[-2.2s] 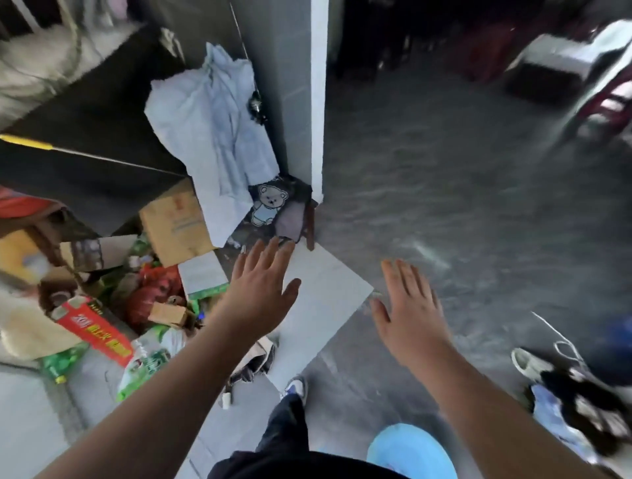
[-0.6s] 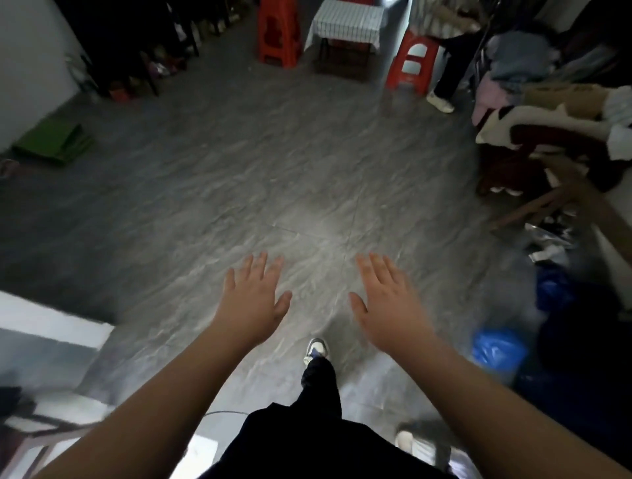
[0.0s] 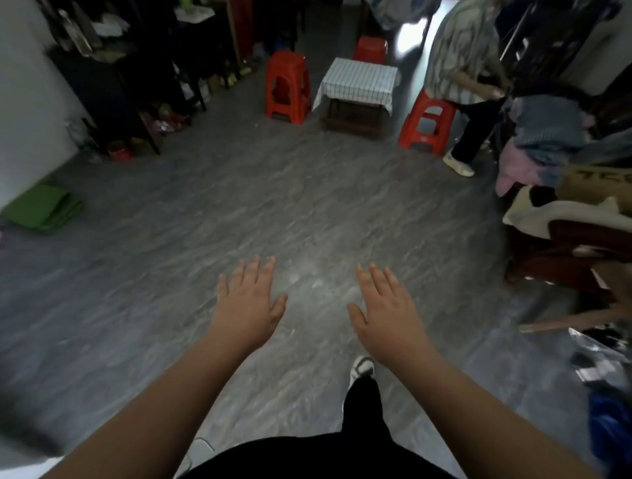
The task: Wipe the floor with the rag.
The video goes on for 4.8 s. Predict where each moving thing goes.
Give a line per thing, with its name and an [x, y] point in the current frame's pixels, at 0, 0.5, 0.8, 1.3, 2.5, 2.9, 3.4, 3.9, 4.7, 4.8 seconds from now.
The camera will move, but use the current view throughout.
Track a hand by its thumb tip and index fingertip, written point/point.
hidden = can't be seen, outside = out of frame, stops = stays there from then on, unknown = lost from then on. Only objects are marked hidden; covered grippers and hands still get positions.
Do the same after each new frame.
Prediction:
olive-green rag with yellow trim: [109, 56] [109, 56] [109, 56] [109, 56] [109, 56] [109, 56] [104, 54] [64, 29] [96, 33] [91, 39]
left hand: [284, 291]/[268, 255] [243, 159]/[221, 140] [183, 126]/[161, 112] [123, 67]/[103, 55] [74, 13]/[64, 8] [97, 41]/[89, 42] [99, 53]/[88, 55] [70, 33]/[53, 33] [126, 46]/[114, 44] [123, 54]/[112, 53]
right hand: [350, 301]/[363, 265] [283, 146]/[280, 123] [217, 108]/[213, 88] [159, 58]/[157, 45] [95, 9]/[94, 3] [106, 43]/[99, 37] [112, 55]/[98, 54] [77, 29]/[59, 27] [93, 34]/[83, 30] [86, 39]/[77, 35]

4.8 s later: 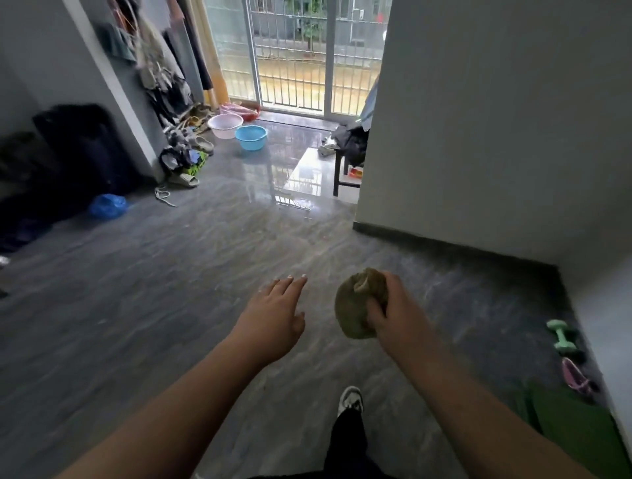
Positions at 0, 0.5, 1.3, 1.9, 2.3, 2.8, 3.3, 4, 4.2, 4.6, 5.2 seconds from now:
olive-green rag with yellow trim: [359, 303] [333, 192] [275, 128] [284, 107] [283, 108] [285, 134] [304, 185] [320, 198] [320, 196] [320, 199] [312, 211]
left hand: [303, 310]/[303, 272] [323, 199]/[320, 179] [258, 125]/[258, 118] [266, 106]/[269, 103] [265, 108]/[268, 104] [270, 133]/[272, 131] [290, 184]/[294, 183] [303, 201]/[309, 200] [309, 197]/[313, 195] [320, 199]/[321, 195] [310, 210]/[313, 205]
right hand: [366, 298]/[368, 278] [335, 192]/[332, 176] [284, 132]/[286, 127] [299, 110]/[299, 107] [299, 111]/[300, 109] [303, 136]/[299, 135] [318, 188]/[314, 186] [331, 206]/[329, 204] [327, 199]/[326, 198] [323, 199]/[326, 196] [315, 214]/[319, 210]

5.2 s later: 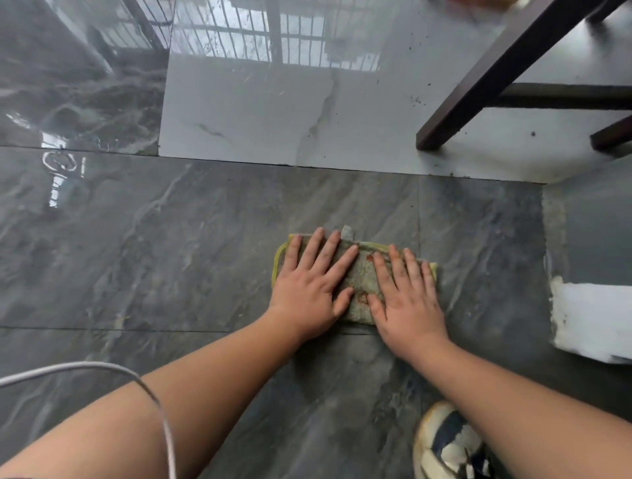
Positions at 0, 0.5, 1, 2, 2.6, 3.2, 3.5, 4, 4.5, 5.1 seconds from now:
olive-green rag with yellow trim: [355, 281] [315, 346] [290, 307] [256, 129] [251, 55] [250, 112] [243, 188] [222, 319] [202, 322] [177, 135]
left hand: [351, 289]/[352, 245] [303, 365]/[306, 316] [277, 319]/[277, 273] [247, 128]/[241, 86] [242, 50]/[233, 13] [244, 113]/[235, 75] [236, 192]/[225, 153] [210, 335]/[200, 290] [191, 340]/[182, 291] [171, 138]/[163, 95]
right hand: [373, 295]/[382, 258] [326, 365]/[343, 320] [299, 322]/[312, 279] [263, 129]/[270, 89] [258, 47]/[263, 10] [254, 110]/[261, 74] [249, 187]/[256, 146] [230, 337]/[237, 290] [211, 341]/[209, 292] [182, 142]/[183, 101]

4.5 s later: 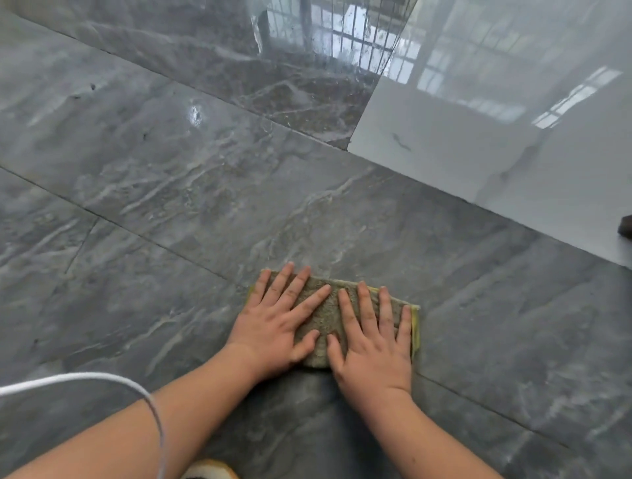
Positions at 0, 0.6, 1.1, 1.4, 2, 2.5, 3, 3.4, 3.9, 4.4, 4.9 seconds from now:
olive-green rag with yellow trim: [331, 321] [371, 139] [378, 92] [378, 96] [343, 211] [290, 297] [284, 300] [266, 281] [253, 184] [253, 149] [255, 119]
left hand: [315, 333]/[324, 284] [366, 140]/[374, 100] [372, 91]/[378, 53] [370, 94]/[373, 58] [332, 216]/[330, 177] [274, 308]/[276, 265] [280, 317]/[278, 276] [265, 295]/[256, 254] [251, 195]/[249, 157] [253, 160]/[257, 120] [254, 130]/[260, 92]
right hand: [332, 342]/[345, 294] [375, 147]/[389, 110] [382, 94]/[396, 58] [380, 97]/[392, 64] [342, 223]/[352, 183] [294, 317]/[303, 275] [290, 321]/[295, 277] [269, 293]/[268, 250] [255, 195]/[260, 158] [255, 159]/[268, 124] [254, 130]/[269, 96]

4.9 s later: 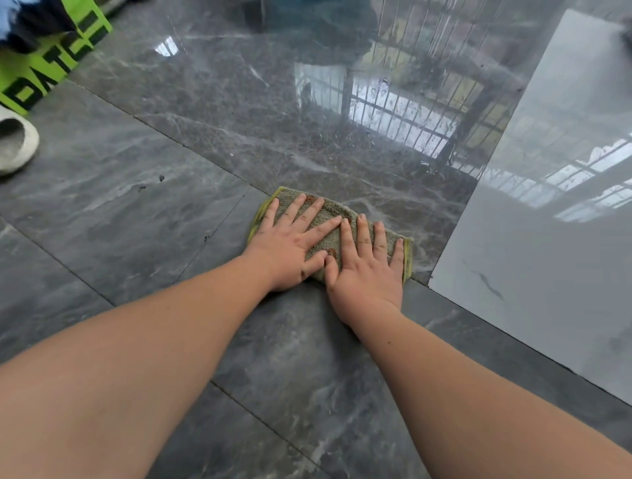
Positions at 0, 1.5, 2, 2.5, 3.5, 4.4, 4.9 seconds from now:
olive-green rag with yellow trim: [330, 239] [334, 230] [371, 213] [386, 210] [557, 31] [490, 132] [439, 213]
left hand: [327, 249]/[338, 211] [328, 241]/[340, 206] [365, 220]/[378, 189] [352, 237]/[379, 205] [499, 34]/[542, 14] [488, 136]/[501, 111] [433, 220]/[450, 189]
right hand: [330, 253]/[348, 217] [333, 247]/[351, 218] [377, 225]/[391, 199] [383, 254]/[394, 211] [592, 70]/[586, 28] [498, 137]/[513, 114] [443, 225]/[461, 198]

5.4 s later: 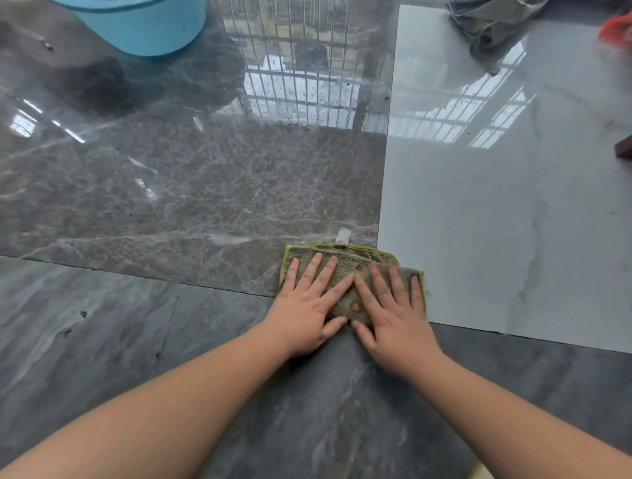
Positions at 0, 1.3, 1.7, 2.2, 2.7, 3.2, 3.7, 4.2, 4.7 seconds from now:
olive-green rag with yellow trim: [352, 285] [254, 186] [274, 211] [322, 281] [343, 373] [387, 275] [404, 242] [382, 319] [373, 406]
left hand: [344, 315]/[350, 272] [245, 202]/[244, 173] [269, 227]/[262, 197] [316, 302]/[315, 266] [330, 405]/[339, 360] [382, 292]/[389, 256] [395, 261]/[404, 229] [364, 345]/[381, 309] [366, 454]/[373, 402]
right hand: [353, 321]/[359, 277] [257, 192]/[251, 165] [285, 223]/[276, 196] [335, 305]/[332, 272] [354, 417]/[356, 370] [395, 300]/[400, 266] [409, 265]/[416, 232] [382, 347]/[395, 310] [381, 447]/[383, 396]

